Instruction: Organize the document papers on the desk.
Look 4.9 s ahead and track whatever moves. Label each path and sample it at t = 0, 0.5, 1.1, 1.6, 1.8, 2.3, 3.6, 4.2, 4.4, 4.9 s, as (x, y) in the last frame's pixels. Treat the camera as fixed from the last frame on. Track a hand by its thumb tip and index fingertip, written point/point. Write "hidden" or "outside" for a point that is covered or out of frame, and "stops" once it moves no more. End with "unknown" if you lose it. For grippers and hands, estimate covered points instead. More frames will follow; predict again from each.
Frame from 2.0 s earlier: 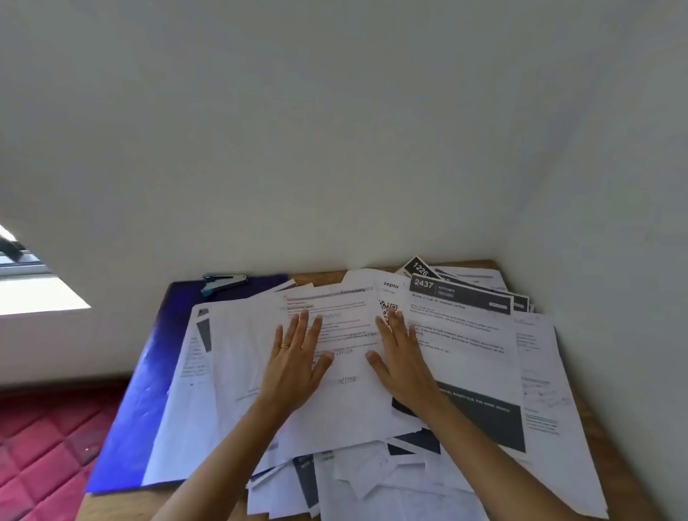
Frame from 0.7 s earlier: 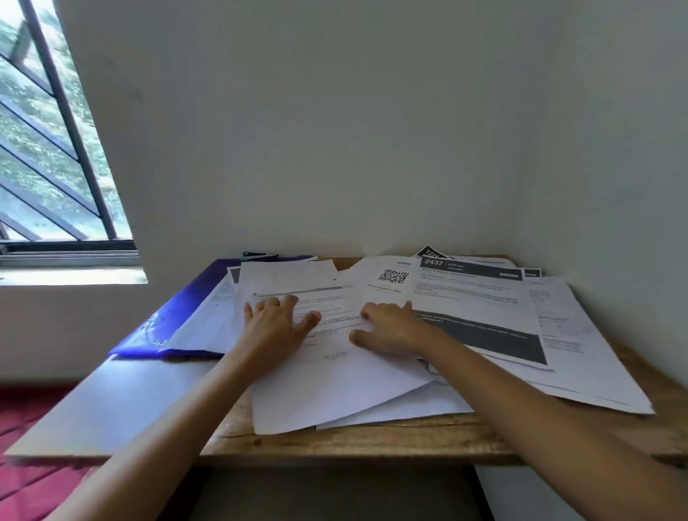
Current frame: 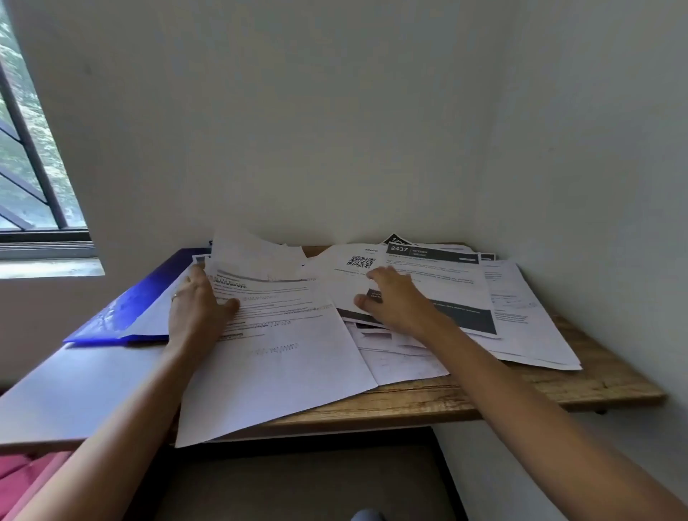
stack of white printed forms: (271, 346) (271, 343) (289, 329) (289, 327) (289, 326) (288, 323) (285, 321) (283, 327) stops
white sheet with QR code: (349, 274) (349, 274) (349, 274) (349, 274) (367, 284) (364, 290) hidden hidden hidden hidden
dark-banded sheet numbered 2437: (441, 286) (438, 286) (440, 282) (422, 299) (422, 299) (422, 299) (422, 299) (427, 316) (427, 320) (422, 324)
dark-banded sheet headed MULTI-ROOM: hidden hidden hidden hidden hidden hidden (366, 293) (366, 293) (366, 293) (373, 262)
left hand: (234, 304)/(203, 274) (231, 293)/(214, 262) (242, 261)/(246, 257) (244, 258)/(247, 257) (243, 254)/(247, 254) (236, 251)/(240, 250) (231, 244)/(235, 250) (237, 248)/(239, 253) stops
right hand: (354, 294)/(368, 271) (367, 307)/(384, 303) (366, 289)/(370, 274) (387, 240)/(389, 245) (381, 250)/(386, 256) (376, 260)/(379, 257) (362, 242)/(370, 249) (363, 293)/(366, 276) (366, 284)/(366, 273) (410, 254)/(411, 259)

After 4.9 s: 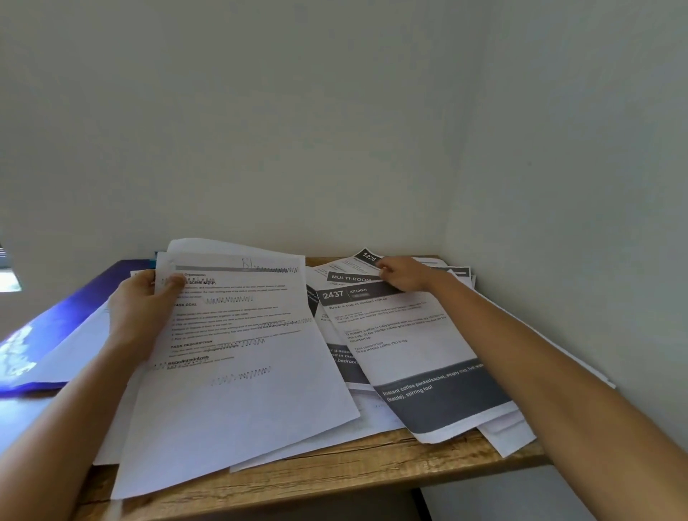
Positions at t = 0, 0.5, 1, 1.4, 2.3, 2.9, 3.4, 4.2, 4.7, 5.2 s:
stack of white printed forms: (234, 363) (236, 358) (231, 349) (235, 353) (236, 355) (238, 358) (239, 354) (196, 337) (61, 409) (61, 402)
dark-banded sheet numbered 1226: (363, 262) (363, 262) (363, 262) (363, 258) (374, 260) (363, 244) (356, 263) stops
left hand: (181, 270)/(183, 278) (176, 266)/(178, 273) (164, 263)/(166, 265) (169, 265)/(171, 270) (178, 266)/(176, 273) (180, 266)/(178, 272) (173, 264)/(172, 272) (79, 272)/(96, 283) outside outside
right hand: (383, 271)/(384, 276) (358, 247)/(351, 241) (374, 244)/(371, 245) (379, 272)/(372, 269) (411, 277)/(409, 266) (393, 238)/(395, 228) (390, 251)/(388, 240) (265, 302)/(248, 295) (198, 333)/(208, 310) (214, 362)/(224, 339)

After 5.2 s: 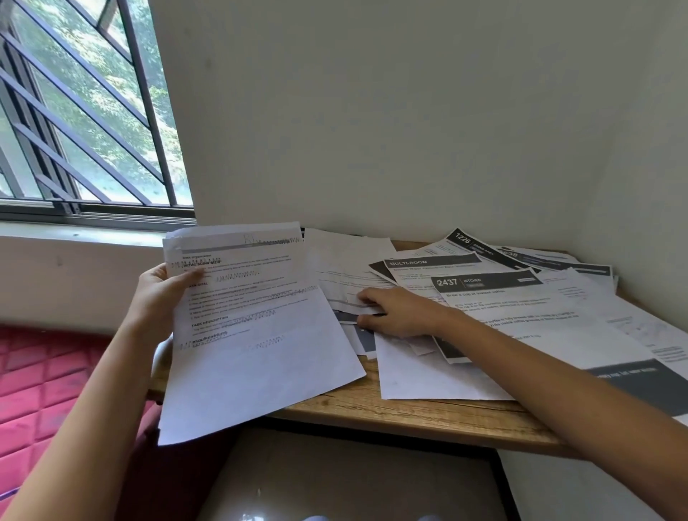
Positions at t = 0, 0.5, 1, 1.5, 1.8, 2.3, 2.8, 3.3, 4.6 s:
stack of white printed forms: (253, 328) (251, 335) (230, 350) (237, 339) (243, 328) (252, 331) (272, 311) (273, 323) (277, 316)
white sheet with sparse text: (346, 269) (347, 274) (339, 286) (333, 287) (339, 283) (341, 281) (349, 192) (408, 298) (365, 258)
left hand: (203, 271)/(203, 266) (201, 272)/(201, 265) (175, 282)/(173, 276) (179, 277)/(176, 271) (193, 264)/(191, 258) (203, 266)/(202, 261) (208, 253)/(208, 248) (215, 266)/(214, 264) (212, 269)/(211, 265)
right hand: (355, 319)/(359, 303) (385, 292)/(378, 292) (370, 276)/(353, 272) (365, 255)/(367, 247) (354, 248)/(365, 246) (349, 258)/(358, 245) (422, 188)/(422, 190) (465, 306)/(484, 287) (382, 256)/(379, 250)

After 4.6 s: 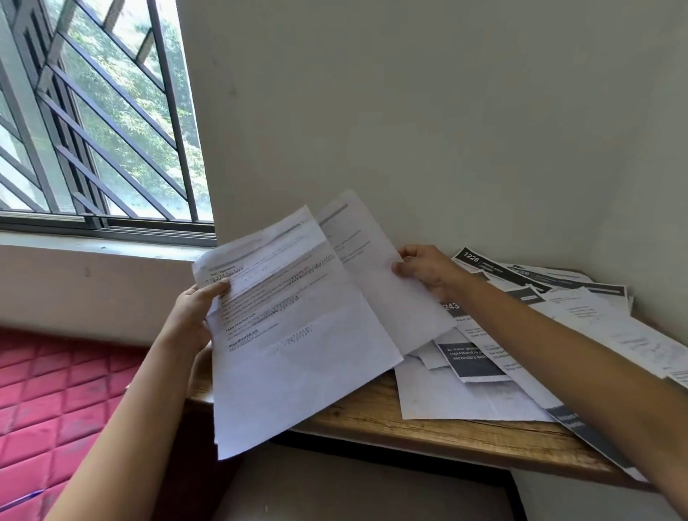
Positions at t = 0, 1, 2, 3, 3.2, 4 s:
stack of white printed forms: (290, 328) (288, 342) (273, 359) (276, 352) (278, 352) (276, 376)
dark-banded sheet numbered 1345: (386, 299) (386, 299) (386, 299) (380, 224) (391, 179) (310, 299)
left hand: (231, 281)/(231, 278) (221, 281)/(228, 277) (215, 289)/(215, 285) (212, 291)/(211, 286) (213, 289)/(211, 285) (221, 289)/(220, 286)
right hand: (393, 272)/(390, 266) (341, 320)/(327, 304) (376, 334)/(359, 310) (406, 156)/(407, 156) (409, 88)/(415, 95) (305, 226)/(306, 225)

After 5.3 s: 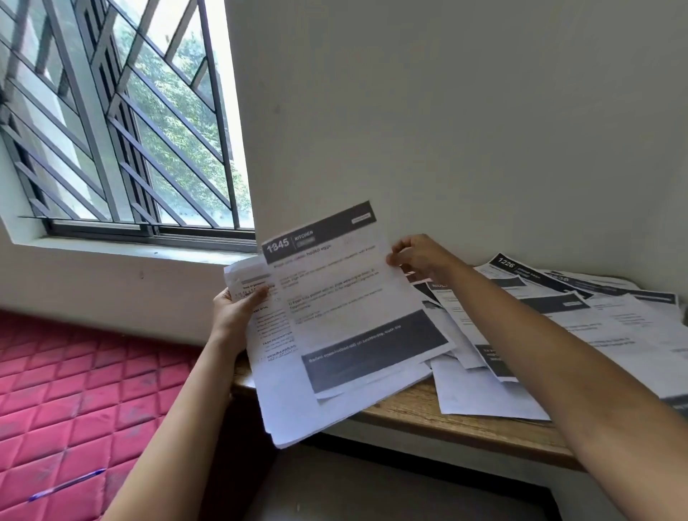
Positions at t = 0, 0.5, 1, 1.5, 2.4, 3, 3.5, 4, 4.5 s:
stack of white printed forms: (296, 371) (302, 312) (327, 291) (350, 312) (330, 339) (317, 339) (313, 346) stops
dark-banded sheet numbered 1345: (344, 299) (426, 260) (430, 269) (417, 280) hidden hidden hidden hidden hidden
white sheet with handwriting: (473, 392) (473, 392) (473, 392) (473, 392) (473, 392) (472, 381) (474, 354) (477, 342) (481, 342)
left hand: (268, 291)/(261, 287) (256, 239)/(253, 234) (283, 218)/(283, 215) (302, 247)/(291, 235) (288, 299)/(293, 292) (279, 299)/(282, 291) (279, 299)/(280, 291) (281, 298)/(280, 290) (284, 296)/(283, 289)
right hand: (386, 262)/(392, 257) (473, 235)/(480, 233) (447, 248)/(446, 242) (411, 262)/(399, 258) (376, 280)/(373, 284) (404, 308)/(411, 283) (442, 288)/(439, 272) (477, 280)/(468, 257) (492, 295)/(483, 280)

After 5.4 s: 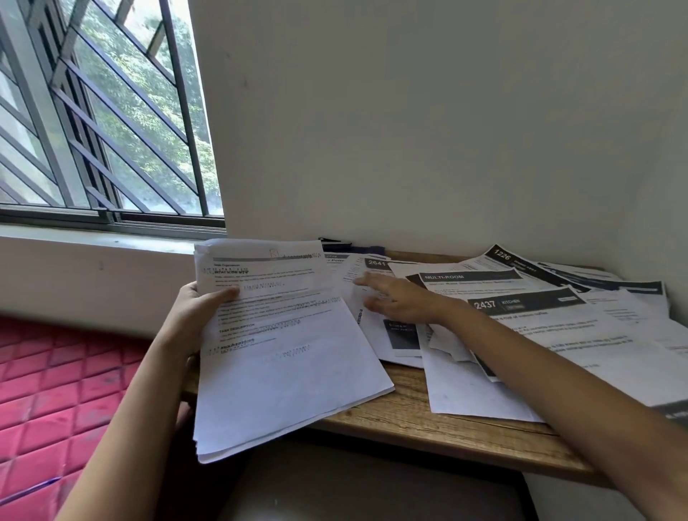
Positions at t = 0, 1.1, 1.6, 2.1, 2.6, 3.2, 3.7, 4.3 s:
stack of white printed forms: (279, 346) (267, 351) (266, 354) (269, 354) (269, 356) (269, 356) (270, 356) (234, 364)
white text sheet with QR code: (355, 292) (360, 323) (362, 329) (363, 324) (367, 325) (376, 327) (371, 328) (350, 337)
left hand: (239, 292)/(237, 284) (224, 298)/(221, 291) (221, 299)/(219, 291) (222, 300)/(220, 292) (224, 304)/(222, 294) (225, 305)/(222, 295) (225, 303)/(222, 293) (177, 301)/(182, 295)
right hand: (362, 301)/(355, 281) (349, 313)/(340, 294) (345, 303)/(344, 288) (356, 301)/(350, 283) (370, 305)/(370, 290) (395, 300)/(384, 300) (381, 303)/(388, 285) (328, 309)/(331, 315)

